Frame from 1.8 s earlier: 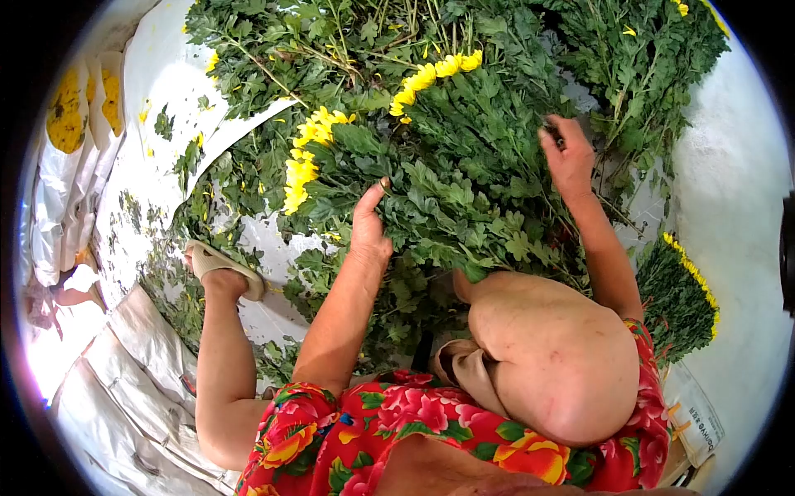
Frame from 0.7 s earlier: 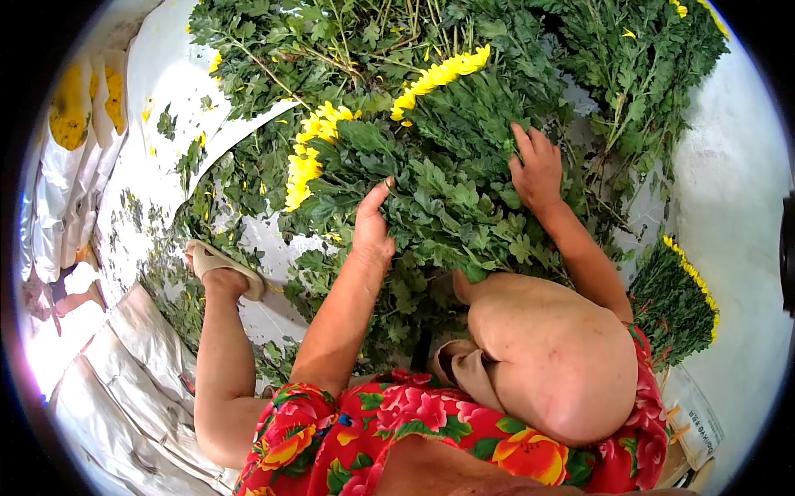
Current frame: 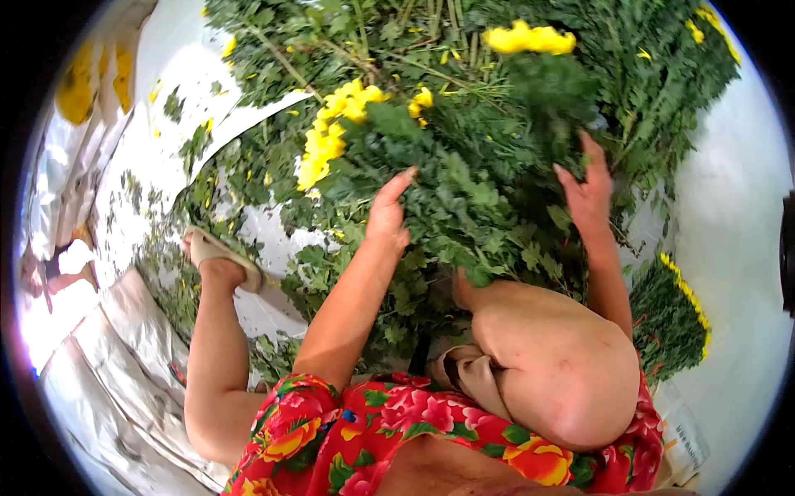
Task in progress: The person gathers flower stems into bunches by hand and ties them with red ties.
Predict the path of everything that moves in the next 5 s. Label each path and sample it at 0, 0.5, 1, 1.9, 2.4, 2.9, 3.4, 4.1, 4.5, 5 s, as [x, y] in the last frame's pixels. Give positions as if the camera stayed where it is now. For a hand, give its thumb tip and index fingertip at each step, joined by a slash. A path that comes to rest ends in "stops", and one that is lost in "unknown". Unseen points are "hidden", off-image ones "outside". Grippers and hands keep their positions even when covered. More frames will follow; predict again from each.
large bunch of yellow chrysanthemums: [429, 186] [428, 157] [441, 147] [431, 154] hidden hidden [262, 471] outside [251, 459] [298, 476]
left hand: [409, 170]/[421, 165] [420, 152]/[439, 140] [432, 184]/[443, 160] [454, 178]/[453, 161] unknown
right hand: [559, 166]/[581, 131] [486, 215]/[472, 158] [501, 196]/[485, 147] [496, 183]/[478, 139] unknown

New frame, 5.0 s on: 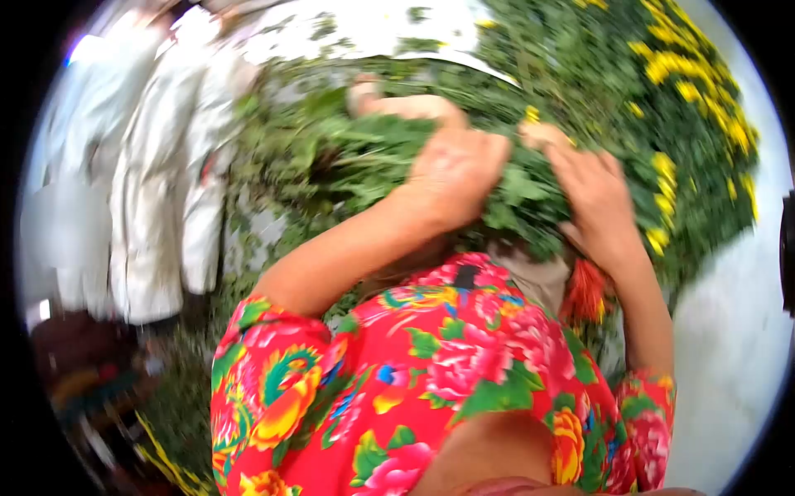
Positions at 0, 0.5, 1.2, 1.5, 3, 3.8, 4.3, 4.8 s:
large bunch of yellow chrysanthemums: [466, 167] [529, 151] [521, 144] [538, 139] [481, 201] [512, 191] [519, 175] [477, 187]
red tie: hidden hidden hidden [659, 316] [511, 207] [491, 158] [479, 118] [499, 133]
left hand: [476, 182]/[494, 155] [463, 163]/[482, 101] [450, 171]/[456, 123] [470, 160]/[474, 121] [497, 207]/[497, 177] [499, 198]/[494, 157] [500, 202]/[487, 152] [503, 208]/[502, 162]
right hand: [575, 217]/[558, 148] [684, 259]/[689, 256] [609, 294]/[612, 291] [677, 335]/[674, 339] [552, 177]/[550, 150] [527, 263]/[530, 237] [538, 264]/[545, 274] [527, 230]/[542, 233]

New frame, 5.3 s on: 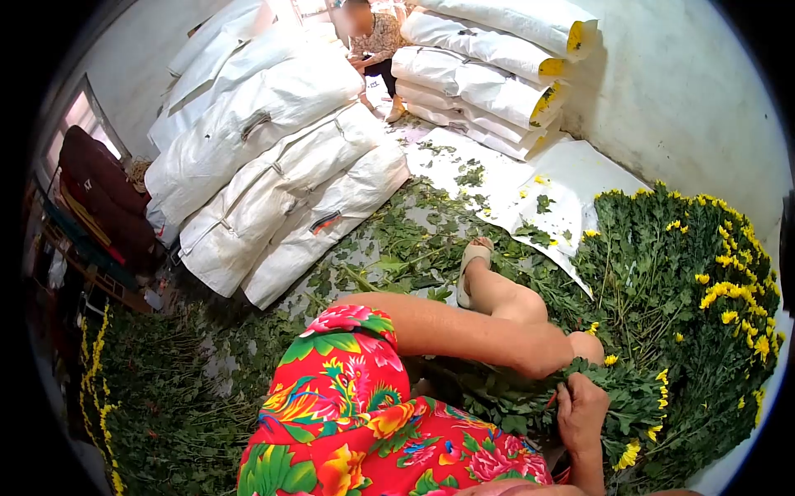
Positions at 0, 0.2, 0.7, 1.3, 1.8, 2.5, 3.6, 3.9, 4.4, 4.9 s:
red tie: [555, 397] [556, 399] [557, 382] [562, 376] [566, 371] hidden [568, 380] [558, 388] [566, 395] [564, 400]
left hand: [539, 373]/[540, 364] [552, 362]/[551, 353] [580, 367]/[562, 380] [557, 401]/[564, 396] [563, 390]/[562, 383] [552, 394]/[551, 385] [559, 367]/[561, 360] [545, 373]/[545, 364] [577, 384]/[562, 385] [579, 381]/[571, 385]
right hand: [564, 387]/[571, 392] [564, 387]/[574, 393] [564, 390]/[574, 394] [574, 389]/[578, 388] [573, 397]/[575, 389] [565, 389]/[569, 375] [581, 394]/[581, 399] [571, 407]/[571, 412] stops

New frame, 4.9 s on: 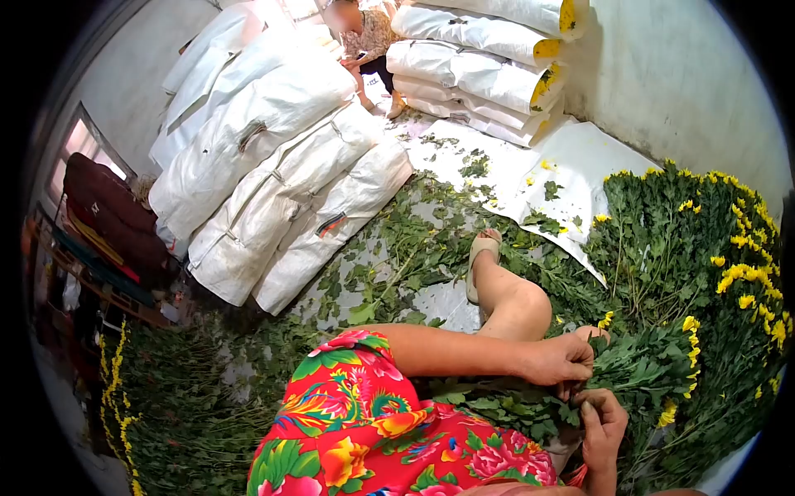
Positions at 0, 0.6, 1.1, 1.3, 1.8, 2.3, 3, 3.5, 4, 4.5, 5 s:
large bunch of yellow chrysanthemums: [553, 391] [556, 391] [555, 387] [555, 388] [572, 397] [567, 393] [566, 387] [588, 359] outside hidden outside
red tie: [575, 394] [586, 378] [580, 383] [579, 385] [586, 375] [592, 366] [578, 376] [603, 358] hidden hidden outside
left hand: [589, 376]/[581, 380] [580, 381]/[576, 373] [576, 384]/[572, 375] [574, 384]/[572, 377] [570, 395]/[572, 388] [580, 368]/[594, 364] [551, 376]/[559, 375] [539, 387]/[598, 354] [597, 442]/[644, 419] [633, 335]/[635, 331] [644, 338]/[644, 334]
right hand: [586, 403]/[584, 409] [595, 383]/[600, 370] [584, 394]/[588, 389] [585, 394]/[586, 390] [590, 380]/[586, 367] [592, 371]/[590, 361] [597, 380]/[601, 369] [518, 416]/[521, 411] unknown

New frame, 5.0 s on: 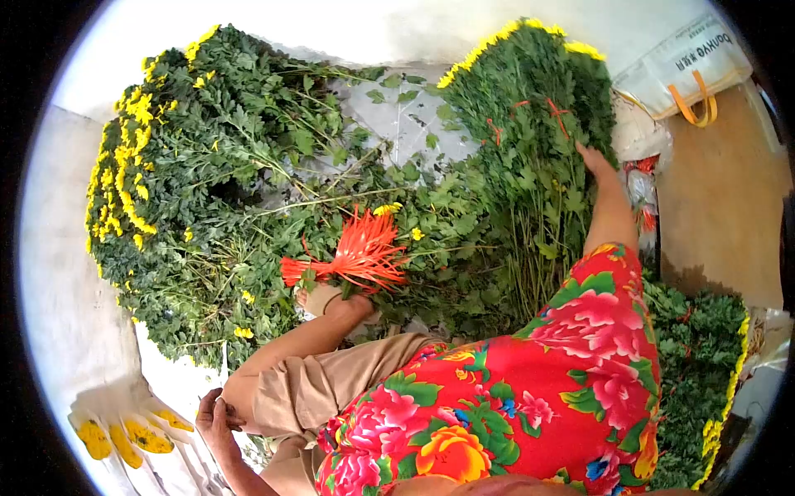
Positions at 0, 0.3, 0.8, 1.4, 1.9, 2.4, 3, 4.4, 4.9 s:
large bunch of yellow chrysanthemums: [565, 155] [550, 130] hidden hidden hidden hidden hidden hidden hidden
small bunch of yellow chrysanthemums: hidden hidden [236, 381] [236, 381] [247, 373] [139, 399] [201, 317] [237, 343] [253, 342]
yellow chrysanthemum stem: hidden hidden [223, 224] [236, 228] [251, 249] [192, 225] [209, 288] hidden hidden
yellow chrysanthemum stem: hidden hidden hidden hidden hidden hidden hidden [174, 233] [247, 266]
left hand: [221, 401]/[219, 390] [218, 417]/[215, 409] [315, 401]/[317, 400] [257, 384]/[243, 385] [259, 382]/[240, 375] [141, 397]/[136, 394] [207, 310]/[211, 301] [230, 346]/[234, 332] [248, 341]/[252, 330]
right hand: [571, 142]/[589, 145] [571, 122]/[598, 123] [290, 237]/[270, 224] [281, 220]/[284, 210] [296, 225]/[287, 220] [248, 227]/[244, 210] [268, 272]/[247, 267] [213, 208]/[189, 210] [267, 251]/[251, 238]

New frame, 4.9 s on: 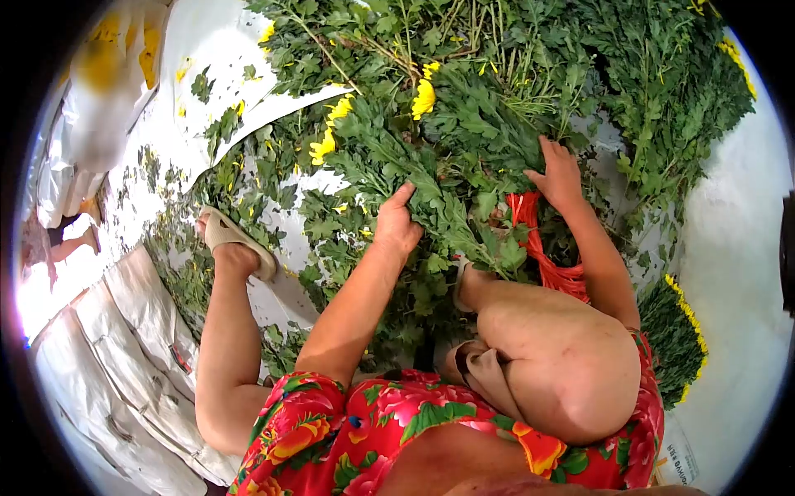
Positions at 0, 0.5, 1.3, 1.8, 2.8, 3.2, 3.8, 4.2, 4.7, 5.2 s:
small bunch of yellow chrysanthemums: [416, 192] [423, 192] [433, 172] [421, 200] [447, 191] [447, 184] [422, 184] [380, 170] [394, 165] [401, 194]
yellow chrysanthemum stem: [497, 130] [502, 141] [481, 119] hidden hidden hidden hidden hidden hidden hidden
yellow chrysanthemum stem: hidden hidden hidden hidden [645, 74] [507, 82] [551, 36] [434, 102] hidden hidden
left hand: [410, 179]/[422, 173] [427, 185]/[438, 176] [447, 168]/[450, 158] [420, 196]/[436, 184] [435, 181]/[444, 171] [443, 176]/[454, 170] [411, 169]/[425, 161] [377, 162]/[392, 151] [383, 164]/[401, 152] [371, 168]/[384, 158]
right hand: [533, 167]/[543, 139] [538, 171]/[535, 154] [517, 176]/[518, 148] [474, 234]/[470, 199] [625, 159]/[630, 160] [537, 115]/[552, 95] [570, 88]/[577, 70] [504, 181]/[502, 150] [479, 215]/[478, 192] [564, 186]/[557, 168]

